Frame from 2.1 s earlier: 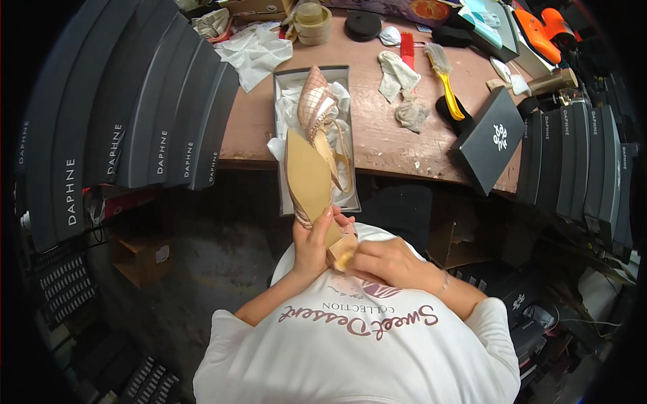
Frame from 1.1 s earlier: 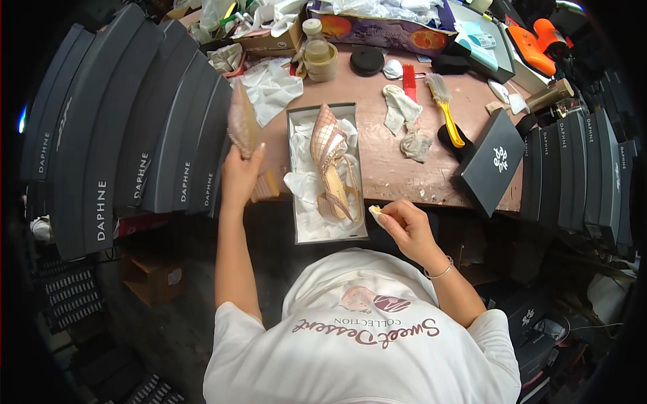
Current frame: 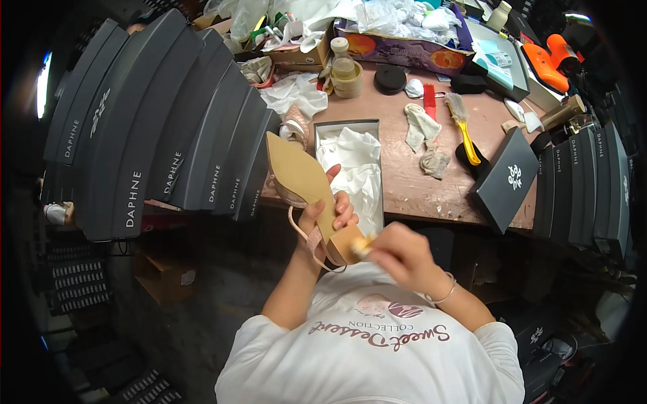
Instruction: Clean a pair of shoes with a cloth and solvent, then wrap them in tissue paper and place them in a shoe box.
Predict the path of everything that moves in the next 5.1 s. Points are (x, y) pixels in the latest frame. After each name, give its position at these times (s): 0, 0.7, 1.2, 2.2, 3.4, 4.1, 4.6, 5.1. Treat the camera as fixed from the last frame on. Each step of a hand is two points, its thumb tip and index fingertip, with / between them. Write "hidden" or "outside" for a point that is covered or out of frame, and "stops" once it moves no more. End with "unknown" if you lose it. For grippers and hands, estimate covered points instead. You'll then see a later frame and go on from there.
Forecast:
pink slingback shoe: (308, 192) (290, 194) (289, 193) (292, 189) (411, 162) (411, 177) stops
yellow cleaning pad: (361, 246) (348, 241) (333, 226) (341, 228) (374, 103) stops
white tissue shoe bag: (352, 162) (352, 162) (352, 162) (352, 162) (345, 154) (378, 111) (328, 132) (338, 160)
white tissue shoe bag: hidden hidden hidden hidden (350, 205) (357, 174) (351, 223) (351, 223)
left hand: (316, 201)/(336, 168) (318, 220)/(317, 165) (317, 216)/(313, 168) (317, 214)/(319, 163) (319, 136)/(315, 134) (359, 209)/(355, 202) (293, 169)/(293, 156) (330, 185)/(320, 156)
right hand: (370, 253)/(371, 248) (348, 250)/(353, 246) (339, 244)/(343, 237) (354, 230)/(357, 227) (396, 181)/(412, 144) (391, 95)/(384, 91) (325, 203)/(329, 192) (357, 169)/(362, 164)

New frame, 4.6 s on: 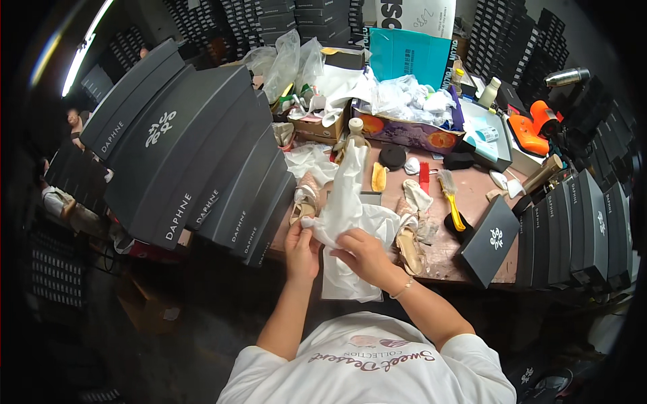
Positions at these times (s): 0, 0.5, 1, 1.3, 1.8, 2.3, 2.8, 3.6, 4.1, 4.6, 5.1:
pink slingback shoe: (408, 234) (408, 234) (406, 223) (438, 261) (401, 253) (408, 257) (408, 276) (408, 270) (420, 232) (425, 240) (452, 235)
white tissue shoe bag: (346, 197) (352, 220) (345, 225) (373, 216) (377, 223) (376, 215) (377, 222) (371, 224) (417, 224) (421, 235) (439, 239)
left hand: (310, 224)/(311, 214) (340, 241)/(336, 216) (319, 205)/(323, 195) (363, 196)/(360, 189) (371, 224)/(367, 217) (393, 239)/(392, 227) (403, 258)/(399, 252) (390, 256)/(390, 247) (415, 283)/(423, 278) (411, 314)/(420, 299) (344, 221)/(342, 205)
right hand: (336, 255)/(340, 246) (365, 229)/(369, 225) (399, 260)/(409, 234) (457, 299)/(443, 270) (425, 252)/(404, 243) (428, 250)/(408, 242) (419, 262)/(396, 260) (423, 259)/(404, 254) (431, 233)/(416, 218) (421, 242)/(416, 224) (426, 253)/(431, 232)

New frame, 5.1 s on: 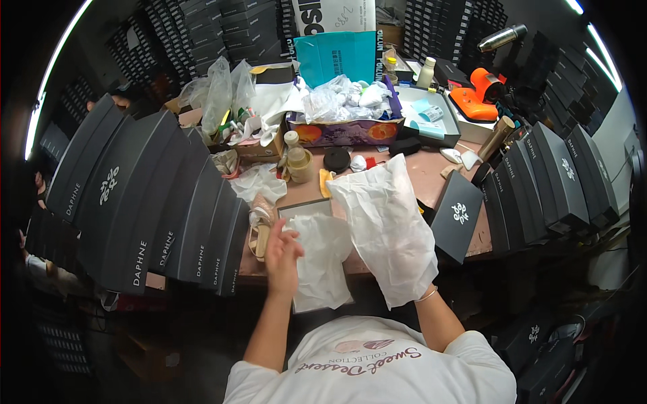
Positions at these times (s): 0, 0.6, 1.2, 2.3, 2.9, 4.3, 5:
pink slingback shoe: (262, 224) (262, 224) (262, 224) (262, 224) (266, 274) (267, 287) (324, 222)
pink slingback shoe: (402, 222) (385, 216) hidden hidden hidden hidden hidden
white tissue shoe bag: (388, 230) (378, 224) (365, 221) stops
white tissue shoe bag: (321, 252) (314, 243) (310, 258) (249, 315) (276, 333) (232, 303) (265, 291)
left hand: (289, 237)/(286, 221) (351, 285)/(342, 263) (302, 234)/(305, 234) (254, 328)/(247, 319) (255, 281)/(274, 275) (260, 285)/(268, 280) (322, 246)/(303, 223)
right hand: (381, 247)/(382, 225) (373, 226)/(374, 207) (325, 260)/(323, 245) (260, 275)/(264, 260) (274, 321)/(264, 317) (298, 321)/(291, 297) (326, 271)/(330, 237)

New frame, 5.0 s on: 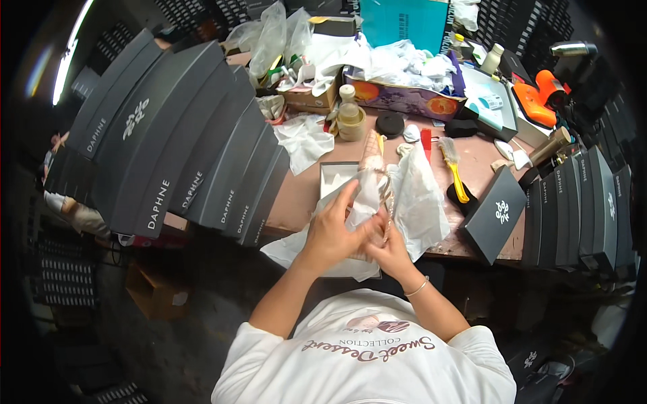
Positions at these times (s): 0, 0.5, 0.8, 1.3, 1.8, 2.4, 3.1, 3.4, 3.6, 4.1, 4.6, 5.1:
pink slingback shoe: (374, 187) (450, 189) (407, 241) (385, 244) (402, 239) hidden hidden hidden hidden hidden hidden hidden
white tissue shoe bag: (298, 249) (356, 118) (355, 186) (372, 190) (375, 186) (419, 197) (496, 195) (499, 208) stops
striped white wrapping sheet: (336, 192) (336, 192) (336, 192) (336, 192) (336, 192) (336, 192) (350, 227) (337, 222) (326, 210) (333, 217) (372, 197) (362, 197)
left hand: (369, 213)/(354, 184) (339, 145)/(329, 139) (316, 211)/(314, 211) (326, 233)/(326, 221) (361, 217)/(373, 199) (411, 271)/(435, 257) (331, 203)/(333, 192) (301, 189)/(303, 187) (297, 198)/(288, 180) (286, 191)/(282, 191) (284, 191)/(286, 191) (281, 183)/(284, 180)
right hand: (364, 240)/(376, 204) (451, 246)/(450, 202) (430, 287)/(415, 250) (390, 234)/(380, 220) (427, 235)/(392, 225) (421, 222)/(416, 208) (482, 228)/(484, 217) (364, 240)/(357, 204) (344, 200)/(330, 190) (378, 268)/(372, 261) (501, 155)/(503, 141) (343, 253)/(346, 234)

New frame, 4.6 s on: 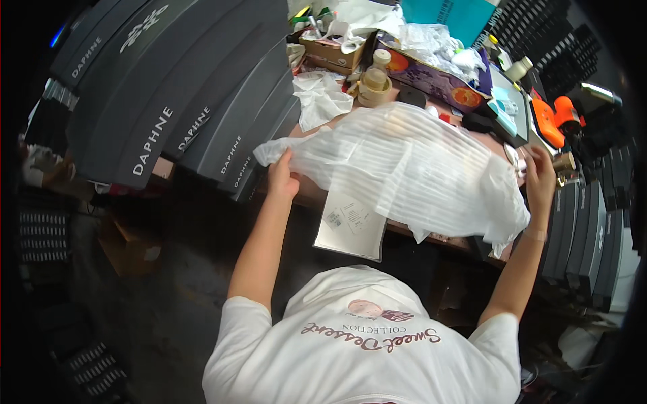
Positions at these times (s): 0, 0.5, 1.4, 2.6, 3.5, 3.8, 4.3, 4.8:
pink slingback shoe: hidden hidden hidden hidden (384, 160) (374, 160) (366, 158) hidden
white tissue shoe bag: (441, 181) (441, 181) (441, 181) (432, 178) (379, 176) (365, 168) (363, 166) hidden
striped white wrapping sheet: (404, 172) (393, 169) (360, 186) (437, 168) (437, 168) (418, 170) (421, 168) (431, 176)
open gray shoe box: (357, 202) (357, 202) (357, 202) (336, 166) (382, 170) stops
small white desiccant packet: (338, 220) (341, 222) hidden (330, 187) hidden hidden hidden hidden
left hand: (290, 146)/(291, 147) (291, 137)/(293, 133) (249, 193)/(254, 180) (303, 185)/(302, 164) (314, 211)/(309, 205) (312, 205)/(314, 205) (307, 192)/(306, 187) (376, 179)/(380, 160)
right hand: (524, 163)/(528, 151) (343, 223)/(350, 203) (340, 204)/(344, 186) (421, 181)/(432, 175) (376, 178)/(384, 181) (368, 185)/(376, 188) (359, 186)/(366, 185) (428, 184)/(452, 162)

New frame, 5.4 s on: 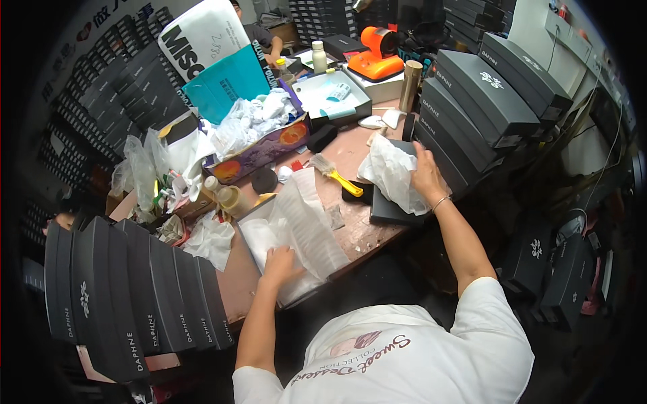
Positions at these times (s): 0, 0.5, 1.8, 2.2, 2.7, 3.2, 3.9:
white tissue shoe bag: (394, 174) (311, 182) (293, 234) (293, 236) (291, 233) (287, 234) (260, 233)
striped white wrapping sheet: (301, 230) (320, 227) (320, 227) (320, 227) (320, 227) (316, 225) (285, 238)
dark gray box lid with white logo: (394, 197) (394, 197) (394, 197) (394, 197) (394, 197) (394, 197) (398, 181)
left hand: (303, 268)/(294, 247) (316, 238)/(343, 232) (316, 254)/(291, 245) (318, 256)/(291, 246) (316, 251)/(291, 243) (311, 263)/(288, 253) (303, 258)/(292, 252)
right hand: (411, 167)/(415, 141) (303, 251)/(269, 240) (284, 165)/(279, 164) (298, 161)/(299, 161) (309, 154)/(310, 153) (308, 195)/(302, 189) (412, 195)/(419, 194)

